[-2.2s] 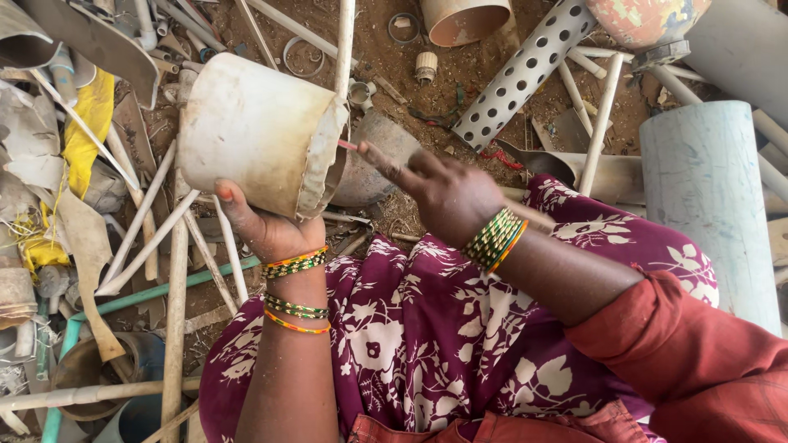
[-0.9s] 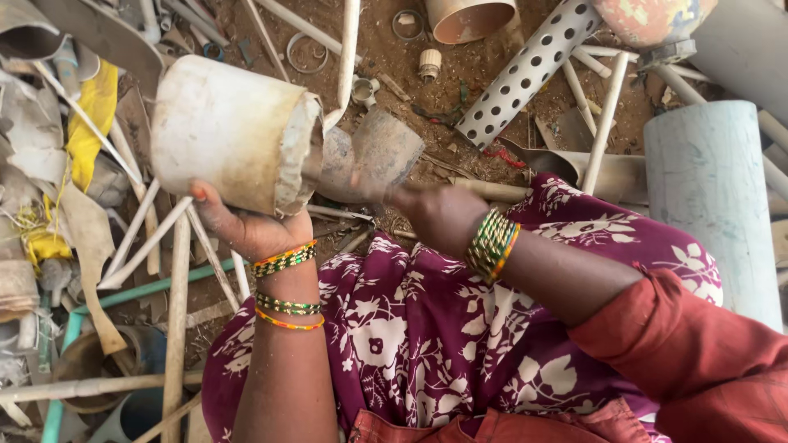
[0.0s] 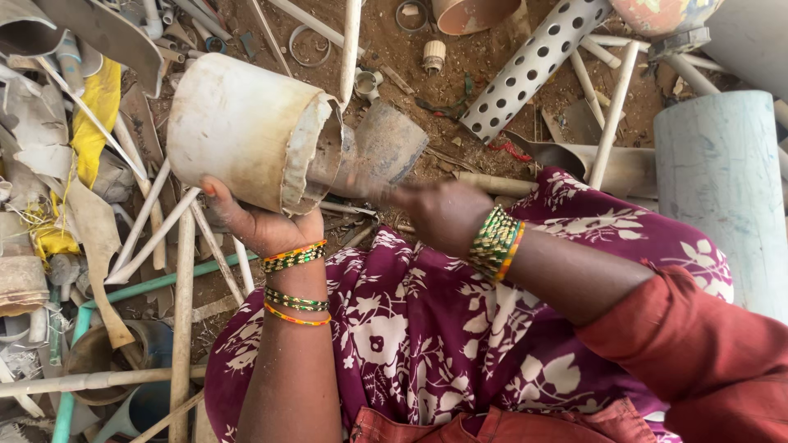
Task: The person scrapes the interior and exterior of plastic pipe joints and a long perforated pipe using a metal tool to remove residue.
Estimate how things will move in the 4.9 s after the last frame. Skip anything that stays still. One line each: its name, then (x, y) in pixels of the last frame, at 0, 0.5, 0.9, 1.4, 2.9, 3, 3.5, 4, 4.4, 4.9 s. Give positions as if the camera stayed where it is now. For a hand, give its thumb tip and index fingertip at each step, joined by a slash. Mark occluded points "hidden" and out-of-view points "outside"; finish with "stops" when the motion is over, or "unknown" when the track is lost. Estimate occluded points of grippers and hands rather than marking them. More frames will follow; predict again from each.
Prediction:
stained white plastic pipe joint: (250, 133) (252, 136) (259, 130) (266, 128) (333, 140) (324, 123) (226, 110) (253, 128) stops
red metal scraping blade: (339, 186) (330, 190) (344, 150) (340, 205) (363, 195) (361, 196) (331, 150) (345, 145) (353, 147) (347, 192)
left hand: (205, 187)/(212, 134) (207, 189)/(215, 134) (214, 188)/(221, 136) (224, 188)/(236, 135) (279, 159)/(295, 125) (280, 162)/(308, 124) (219, 183)/(218, 125) (219, 182)/(235, 124) (222, 182)/(238, 126) (219, 172)/(226, 125)
right hand: (410, 206)/(351, 186) (399, 215)/(349, 192) (421, 189)/(366, 149) (390, 235)/(346, 201) (406, 225)/(358, 186) (399, 239)/(360, 190) (424, 193)/(365, 153) (434, 192)/(373, 148) (432, 178)/(368, 146) (423, 212)/(366, 188)

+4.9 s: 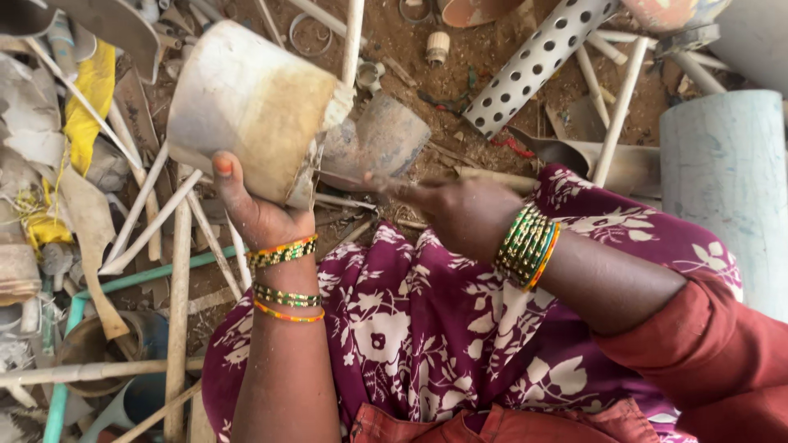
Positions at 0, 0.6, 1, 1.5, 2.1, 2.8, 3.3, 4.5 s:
stained white plastic pipe joint: (255, 114) (263, 110) (275, 112) (258, 107) (310, 118) (255, 111) (267, 114) (294, 120)
red metal scraping blade: (350, 183) (387, 165) (387, 158) (377, 141) (404, 171) (372, 118) (349, 168) (374, 165)
left hand: (219, 160)/(226, 112) (237, 160)/(216, 111) (252, 162)/(202, 109) (233, 165)/(216, 110) (342, 186)/(214, 107) (216, 164)/(227, 106) (211, 169)/(236, 107) (228, 162)/(267, 106)
right hand: (427, 205)/(369, 180) (447, 183)/(381, 156) (448, 187)/(381, 154) (450, 178)/(382, 136) (425, 190)/(386, 166) (444, 159)/(389, 119) (430, 206)/(368, 173) (423, 226)/(360, 158)

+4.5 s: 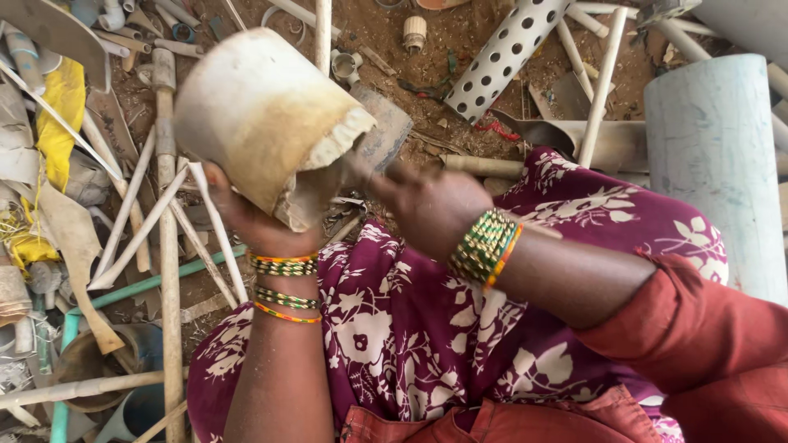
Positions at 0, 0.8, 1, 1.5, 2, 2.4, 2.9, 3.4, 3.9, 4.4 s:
stained white plastic pipe joint: (267, 123) (249, 119) (261, 126) (284, 133) (288, 132) (293, 132) (282, 109) (189, 94) (192, 84) (218, 103)
red metal scraping blade: (352, 162) (346, 182) (344, 190) (558, 157) (541, 127) (551, 129) (367, 170) (391, 87) (336, 132) (346, 135)
left hand: (201, 170)/(241, 111) (211, 177)/(203, 120) (231, 178)/(164, 107) (237, 174)/(197, 86) (241, 162)/(220, 82) (247, 157)/(219, 81) (263, 152)/(191, 106) (196, 183)/(172, 100) (205, 178)/(170, 103) (246, 187)/(191, 104)
right hand: (407, 221)/(338, 157) (425, 217)/(345, 164) (431, 228)/(359, 186) (442, 170)/(384, 160) (434, 181)/(390, 175) (442, 176)/(395, 163) (439, 189)/(365, 153) (438, 138)/(413, 74) (408, 220)/(363, 141) (391, 214)/(370, 138)

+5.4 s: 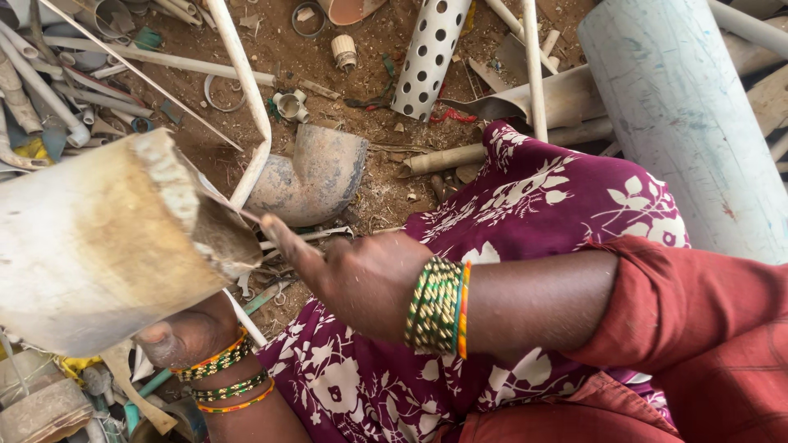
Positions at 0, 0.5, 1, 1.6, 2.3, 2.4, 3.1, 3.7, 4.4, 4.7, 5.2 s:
stained white plastic pipe joint: (113, 240) (174, 230) (250, 195) (89, 254) (123, 248) (125, 252) (138, 236) (142, 229) (138, 232) stops
red metal scraping blade: (244, 214) (270, 115) (277, 109) (257, 101) (246, 221) (252, 244) (263, 233) (260, 210) (256, 212) (257, 230) (255, 243)
left hand: (153, 319)/(118, 236) (100, 296)/(125, 200) (189, 252)/(223, 195) (67, 340)/(79, 257) (103, 336)/(107, 258) (100, 336)/(105, 259) (104, 324)/(111, 252) (104, 316)/(115, 247) (102, 318)/(111, 249) (101, 320)/(111, 245) (94, 317)/(105, 244)
right hand: (327, 281)/(274, 214) (325, 167)/(302, 107) (329, 162)/(299, 95) (322, 142)/(282, 103) (332, 217)/(261, 204) (331, 235)/(253, 231) (331, 215)/(262, 227) (341, 210)/(276, 196) (341, 213)/(271, 193) (338, 222)/(263, 221) (338, 238)/(260, 229)

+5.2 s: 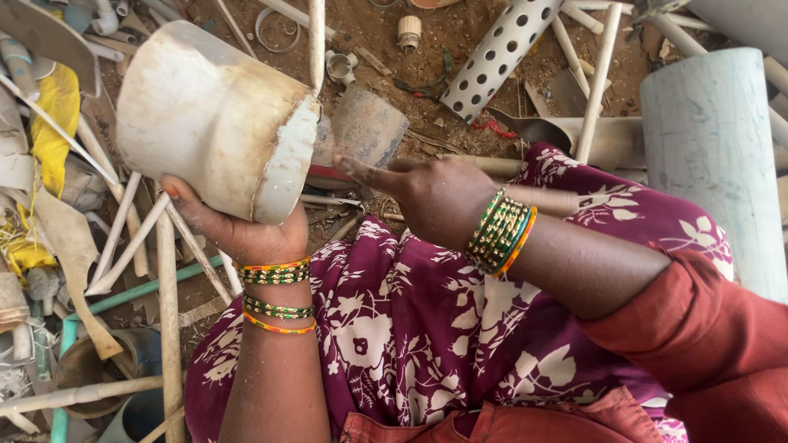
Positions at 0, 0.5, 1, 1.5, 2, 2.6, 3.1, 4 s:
stained white plastic pipe joint: (218, 122) (232, 118) (225, 122) (229, 123) (285, 111) (318, 119) (223, 110) (190, 121)
red metal scraping blade: (327, 172) (344, 173) (323, 179) (323, 131) (362, 185) (403, 180) (346, 121) (309, 171)
left hand: (163, 186)/(180, 123) (177, 182)/(187, 124) (170, 187)/(190, 121) (181, 186)/(206, 118) (234, 166)/(245, 113) (281, 182)/(225, 110) (191, 173)/(201, 110) (163, 183)/(172, 120)
right hand: (405, 194)/(338, 161) (406, 186)/(348, 161) (405, 201)/(336, 166) (411, 162)/(348, 125) (383, 203)/(357, 179) (394, 197)/(393, 209) (416, 152)/(355, 116) (388, 177)/(334, 169)

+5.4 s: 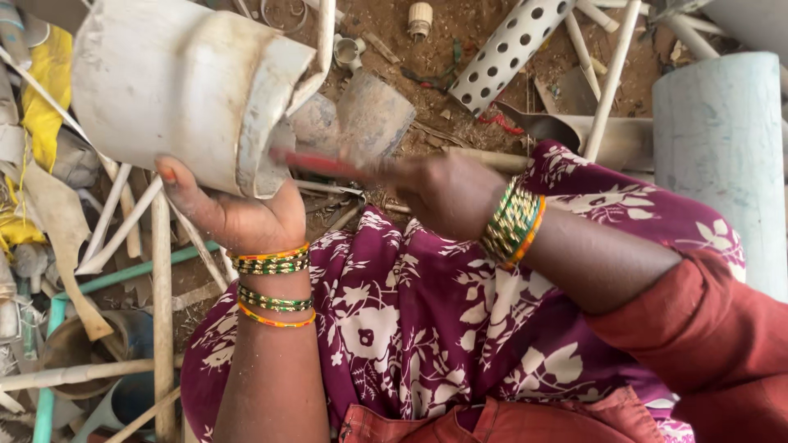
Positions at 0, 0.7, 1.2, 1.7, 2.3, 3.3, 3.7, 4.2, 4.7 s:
stained white plastic pipe joint: (191, 95) (243, 94) (254, 96) (263, 98) (298, 97) (240, 102) (254, 101) (282, 85) (231, 93)
red metal scraping blade: (326, 165) (327, 150) (347, 104) (338, 140) (334, 156) (337, 97) (346, 127) (332, 170) (327, 162)
left hand: (162, 172)/(172, 98) (208, 152)/(221, 93) (219, 151)/(233, 94) (225, 150)/(238, 98) (229, 158)/(269, 91) (195, 153)/(210, 98) (206, 144)/(213, 95) (218, 150)/(270, 85) (195, 172)/(205, 101)
right hand: (383, 180)/(339, 164) (404, 165)/(346, 140) (415, 149)/(354, 101) (419, 178)/(356, 134) (398, 200)/(351, 155) (427, 149)/(371, 101) (431, 168)/(372, 133) (391, 209)/(347, 163) (400, 184)/(342, 154)

